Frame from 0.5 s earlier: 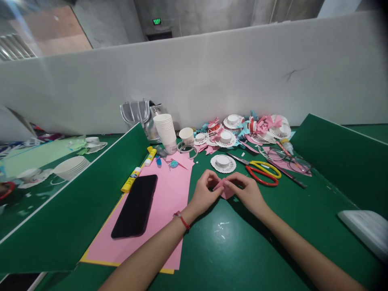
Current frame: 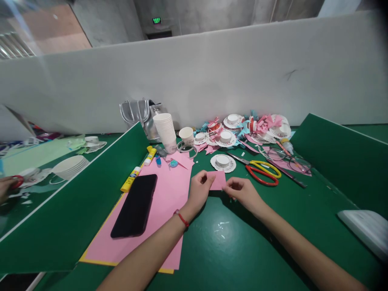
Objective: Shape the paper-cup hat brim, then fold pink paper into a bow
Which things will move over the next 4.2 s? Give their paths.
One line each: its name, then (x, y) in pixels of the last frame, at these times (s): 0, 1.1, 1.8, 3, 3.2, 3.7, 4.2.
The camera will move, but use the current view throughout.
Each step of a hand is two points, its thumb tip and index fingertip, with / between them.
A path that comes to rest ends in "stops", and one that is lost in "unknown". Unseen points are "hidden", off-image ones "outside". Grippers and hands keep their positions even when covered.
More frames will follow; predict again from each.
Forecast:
small folded pink paper square: (217, 181) (223, 176) (221, 173) (226, 176) (229, 177) (226, 184) (228, 184)
left hand: (214, 174)/(210, 184) (223, 180)/(221, 192) (223, 180)/(220, 190) (226, 188)/(224, 170) (227, 186)/(224, 171) (218, 179)/(215, 179) (221, 181)/(218, 171)
right hand: (222, 188)/(227, 191) (223, 183)/(225, 192) (231, 179)/(227, 169) (231, 176)/(229, 179) (234, 173)/(233, 177) (234, 173)/(235, 172) (227, 184)/(223, 180)

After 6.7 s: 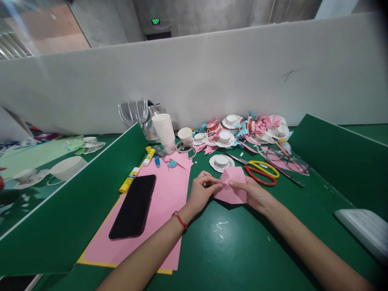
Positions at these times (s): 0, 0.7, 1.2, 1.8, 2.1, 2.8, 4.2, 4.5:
small folded pink paper square: (231, 185) (230, 185) (230, 185) (223, 185) stops
right hand: (228, 183)/(226, 179) (230, 181)/(227, 173) (230, 182)/(229, 170) (227, 182)/(224, 176) (227, 181)/(225, 181) (230, 184)/(221, 181) (230, 184)/(226, 184) (229, 182)/(225, 180)

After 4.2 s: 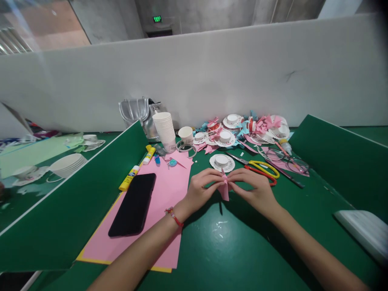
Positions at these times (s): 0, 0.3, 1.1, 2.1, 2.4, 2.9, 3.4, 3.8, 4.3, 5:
left hand: (223, 183)/(228, 183) (223, 182)/(226, 180) (221, 184)/(224, 186) (222, 184)/(222, 189) (221, 183)/(221, 189) (220, 188)/(227, 187) (212, 184)/(225, 179) (223, 186)/(225, 186) (222, 187)/(225, 190) (225, 187)/(221, 184)
right hand: (231, 184)/(226, 184) (230, 181)/(225, 179) (226, 184)/(225, 187) (227, 182)/(229, 188) (229, 182)/(227, 186) (229, 181)/(225, 184) (239, 185)/(222, 180) (242, 188)/(225, 180) (229, 189)/(224, 190) (225, 188)/(226, 187)

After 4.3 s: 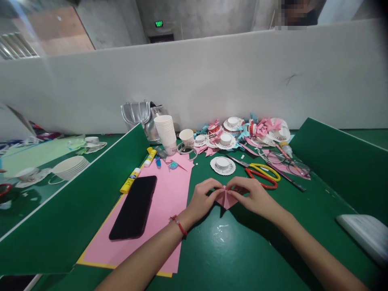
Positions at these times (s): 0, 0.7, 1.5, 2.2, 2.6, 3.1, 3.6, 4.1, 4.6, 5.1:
small folded pink paper square: (226, 197) (225, 196) (228, 197) (225, 194) (220, 191) (222, 185) (223, 182) (224, 181) (223, 181) (221, 175)
left hand: (223, 190)/(226, 193) (226, 190)/(222, 187) (226, 190)/(227, 190) (228, 193)/(222, 198) (218, 182)/(214, 189) (228, 196)/(225, 194) (227, 192)/(225, 196) (225, 190)/(224, 194) (222, 184)/(216, 192) (220, 179)/(216, 184)
right hand: (230, 192)/(225, 193) (225, 191)/(227, 190) (225, 188)/(227, 185) (226, 187)/(227, 190) (221, 195)/(228, 201) (223, 190)/(228, 195) (224, 188)/(234, 195) (224, 188)/(228, 195) (223, 184)/(228, 191) (224, 178)/(228, 169)

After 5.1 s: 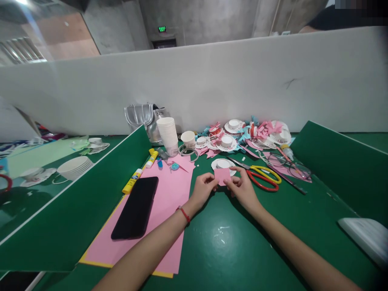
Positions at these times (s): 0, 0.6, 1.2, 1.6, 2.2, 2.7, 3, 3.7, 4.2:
small folded pink paper square: (222, 177) (221, 177) (225, 181) stops
left hand: (221, 180)/(217, 186) (218, 179)/(216, 187) (224, 187)/(220, 194) (222, 188)/(221, 194) (221, 187)/(221, 195) (219, 192)/(218, 200) (224, 192)/(221, 200) (219, 189)/(218, 196) (218, 189)/(217, 197)
right hand: (226, 180)/(229, 171) (222, 187)/(222, 183) (225, 188)/(224, 189) (226, 189)/(227, 184) (228, 186)/(227, 189) (225, 191)/(225, 193) (225, 191)/(226, 194) (231, 192)/(225, 187) (224, 194)/(223, 189)

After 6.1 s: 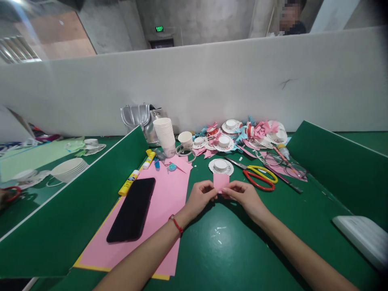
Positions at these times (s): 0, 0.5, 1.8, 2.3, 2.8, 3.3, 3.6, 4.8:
small folded pink paper square: (221, 183) (222, 184) (220, 184) (225, 190) (224, 196) (223, 195) (223, 200) (220, 200)
left hand: (220, 190)/(217, 197) (219, 192)/(216, 198) (215, 190)/(213, 195) (222, 199)/(224, 199) (219, 200)/(220, 201) (222, 190)/(221, 194) (223, 191)/(221, 198) (220, 189)/(218, 196)
right hand: (223, 190)/(223, 191) (222, 189)/(225, 192) (223, 191)/(232, 187) (220, 197)/(231, 187) (226, 188)/(228, 177) (225, 189)/(224, 192) (225, 190)/(223, 193) (224, 194)/(219, 195)

